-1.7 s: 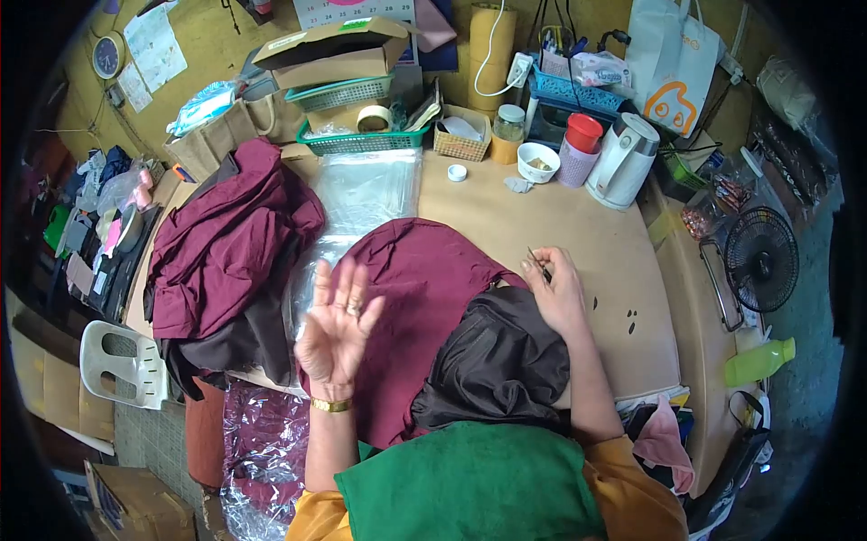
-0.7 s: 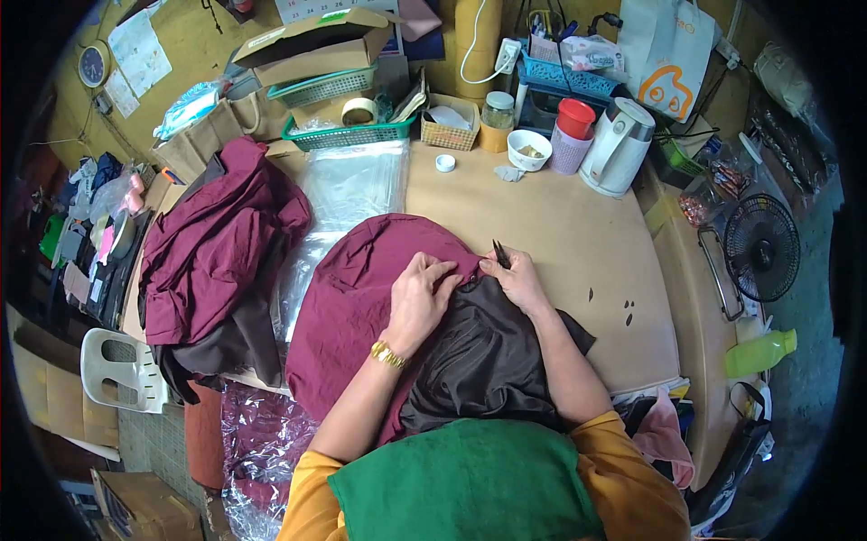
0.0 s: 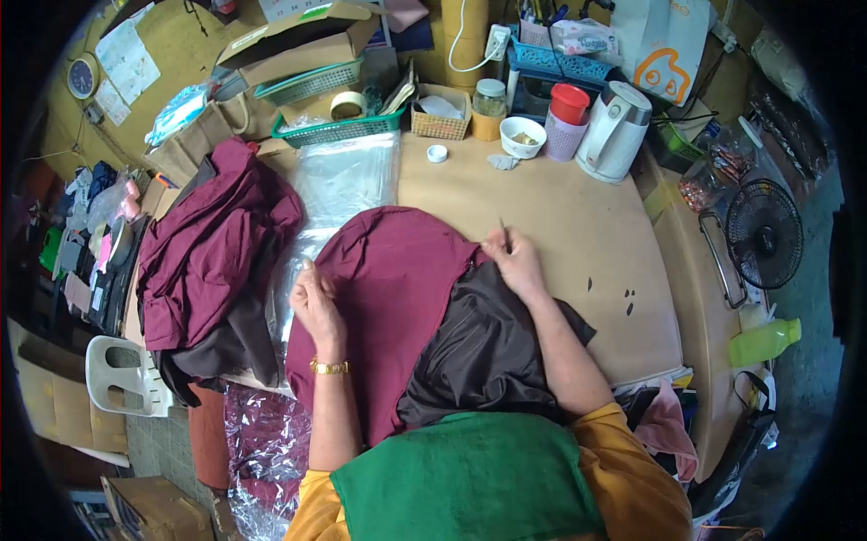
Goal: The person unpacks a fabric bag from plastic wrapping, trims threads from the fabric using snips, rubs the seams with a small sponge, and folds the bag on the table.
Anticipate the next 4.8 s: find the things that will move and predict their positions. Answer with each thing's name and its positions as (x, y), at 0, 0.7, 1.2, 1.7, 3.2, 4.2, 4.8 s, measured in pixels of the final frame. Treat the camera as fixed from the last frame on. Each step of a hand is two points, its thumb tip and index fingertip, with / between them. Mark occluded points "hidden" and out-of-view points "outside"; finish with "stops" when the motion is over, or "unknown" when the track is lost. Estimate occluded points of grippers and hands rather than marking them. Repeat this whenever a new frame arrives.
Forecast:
maroon fabric bag with black lining: (427, 314) (393, 322) (368, 300) (371, 296) (407, 288) (400, 239) (434, 255)
black thread snips: (505, 238) (518, 224) stops
left hand: (310, 260)/(320, 282) (260, 252)/(257, 260) (321, 304)/(324, 303) (395, 311)/(376, 294) (350, 320)/(344, 331) (364, 313)/(365, 297) (367, 440)/(407, 416)
right hand: (486, 241)/(493, 240) (537, 252)/(541, 230) (521, 321)/(519, 297) (505, 322)/(507, 298) (378, 227)/(388, 192) (449, 252)/(464, 219) (424, 330)/(421, 292)

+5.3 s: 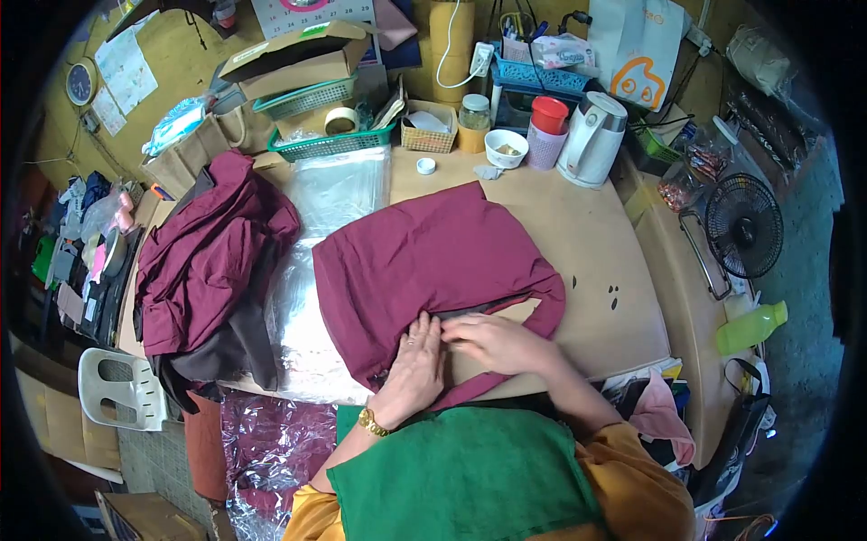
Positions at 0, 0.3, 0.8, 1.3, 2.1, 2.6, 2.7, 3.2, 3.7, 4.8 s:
maroon fabric bag with black lining: (431, 268) (399, 268) (399, 266) (400, 259) (397, 280) (433, 261) (437, 263) (452, 262) (458, 271) (432, 272)
left hand: (444, 355)/(439, 322) (393, 346)/(384, 320) (390, 338)/(367, 314) (374, 333)/(346, 311) (299, 236)/(284, 226) (363, 311)/(364, 296) (397, 353)/(396, 330) (371, 342)/(353, 337) (412, 363)/(422, 361) (357, 343)/(334, 330)
right hand: (458, 349)/(449, 336) (453, 295)/(458, 268) (420, 338)/(425, 318) (448, 313)/(468, 294) (434, 198)/(437, 195) (485, 252)/(485, 255) (482, 317)/(485, 307) (468, 332)/(462, 311) (429, 361)/(427, 349) (443, 356)/(446, 329)

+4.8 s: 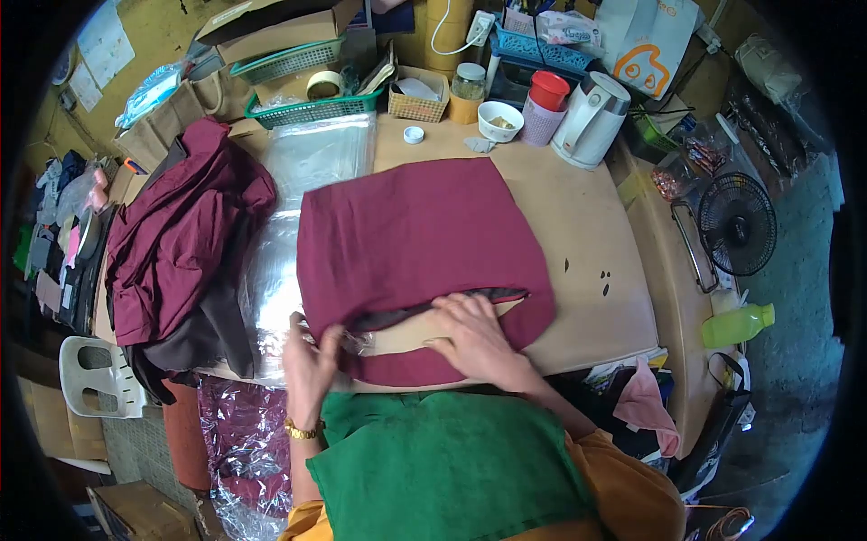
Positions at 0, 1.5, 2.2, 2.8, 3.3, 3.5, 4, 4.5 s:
maroon fabric bag with black lining: (420, 250) (413, 243) (410, 243) (409, 244) (413, 245) (420, 247) (444, 236) (446, 236)
left hand: (338, 329)/(312, 314) (430, 287)/(422, 287) (437, 314)/(434, 283) (431, 294)/(421, 287) (440, 329)/(439, 313) (337, 342)/(327, 307) (402, 344)/(391, 344) (399, 353)/(390, 352)
right hand: (430, 341)/(433, 312) (425, 353)/(426, 313) (429, 351)/(430, 311) (425, 354)/(427, 313) (434, 354)/(431, 316) (469, 329)/(469, 291) (414, 339)/(422, 320) (432, 335)/(426, 331)

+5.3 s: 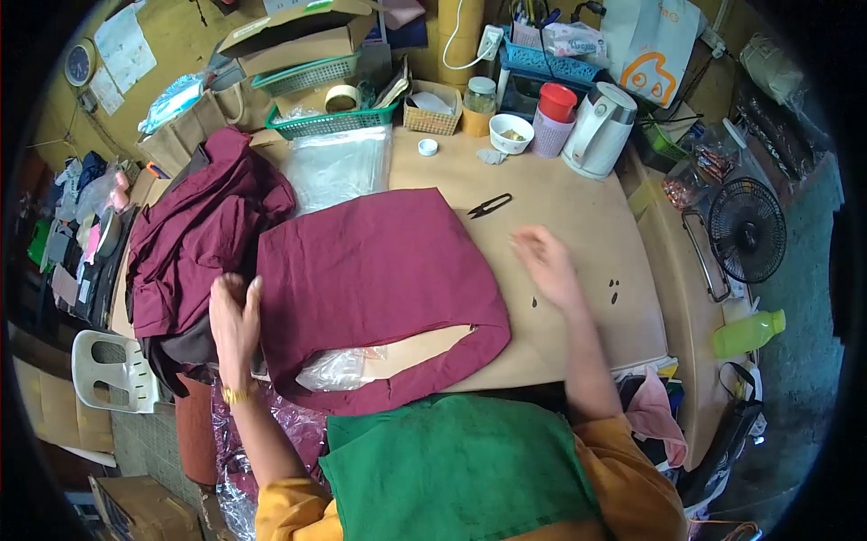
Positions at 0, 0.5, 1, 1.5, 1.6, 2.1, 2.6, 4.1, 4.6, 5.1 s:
maroon fabric bag with black lining: (379, 281) (406, 271) (424, 239) (408, 248) (414, 241) (409, 236) (396, 239) (402, 237) (394, 242) (395, 239)
left hand: (256, 281)/(239, 284) (277, 230)/(288, 242) (407, 372)/(399, 338) (492, 343)/(486, 315) (486, 314)/(477, 313) (482, 314)/(459, 313) (468, 271)/(455, 285) (440, 339)/(425, 328) (444, 302)/(427, 307) (457, 318)/(425, 314)
right hand: (514, 244)/(514, 237) (478, 175)/(477, 177) (526, 224)/(527, 206) (515, 228)/(518, 236) (527, 252)/(527, 265) (514, 267)/(502, 276) (490, 278)/(475, 274) (470, 290)/(473, 262) (458, 291)/(460, 270) (491, 267)/(470, 273)

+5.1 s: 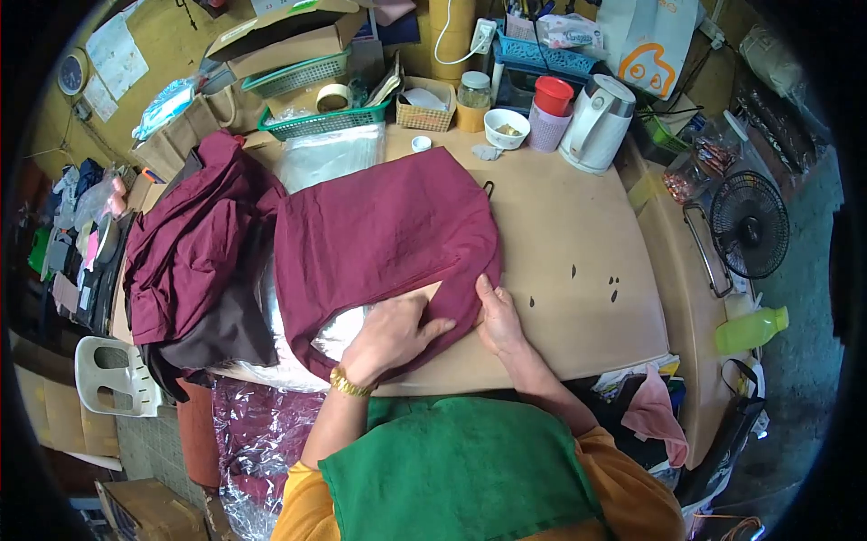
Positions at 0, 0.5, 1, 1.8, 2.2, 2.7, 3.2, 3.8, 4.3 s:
left hand: (450, 322)/(419, 317) (422, 314)/(401, 327) (437, 310)/(403, 321) (417, 333)/(408, 328) (407, 390)/(421, 380) (301, 286)/(326, 268) (390, 320)/(384, 304) (367, 317)/(371, 316) (342, 302)/(361, 297)
right hand: (486, 267)/(464, 273) (462, 296)/(455, 273) (426, 335)/(416, 311) (418, 353)/(419, 329) (426, 328)/(429, 308) (456, 309)/(470, 308) (410, 307)/(430, 302) (356, 301)/(372, 297) (338, 296)/(353, 292)

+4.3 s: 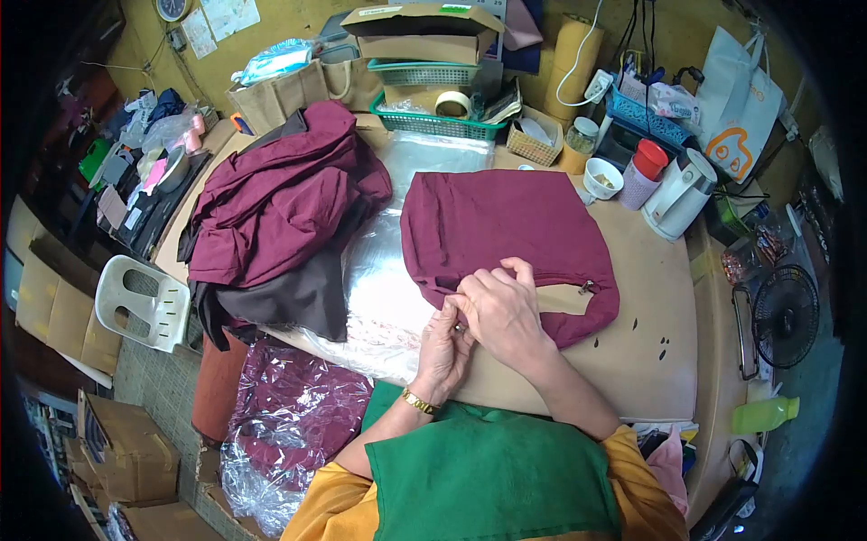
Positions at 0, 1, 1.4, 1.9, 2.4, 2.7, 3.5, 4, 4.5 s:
maroon fabric bag with black lining: (507, 241) (494, 254) (487, 295) (507, 293) (513, 284) (504, 285) stops
small pale grey sponge cloth: (585, 196) (585, 196) (585, 196) (585, 196) (577, 193) (575, 196) (493, 333) (492, 329) (498, 337)
left hand: (445, 299)/(463, 299) (387, 312)/(400, 306) (366, 339)/(361, 316) (411, 317)/(388, 283) (489, 342)/(489, 303) (484, 333)/(483, 302) (475, 333)/(484, 311) (473, 326)/(477, 310) (486, 394)/(476, 374)
right hand: (457, 292)/(471, 292) (528, 321)/(540, 274) (586, 309)/(579, 297) (594, 221)/(589, 224) (581, 202)/(576, 191) (578, 197)/(576, 197) (504, 338)/(498, 337) (501, 336)/(495, 332) (503, 375)/(503, 363)

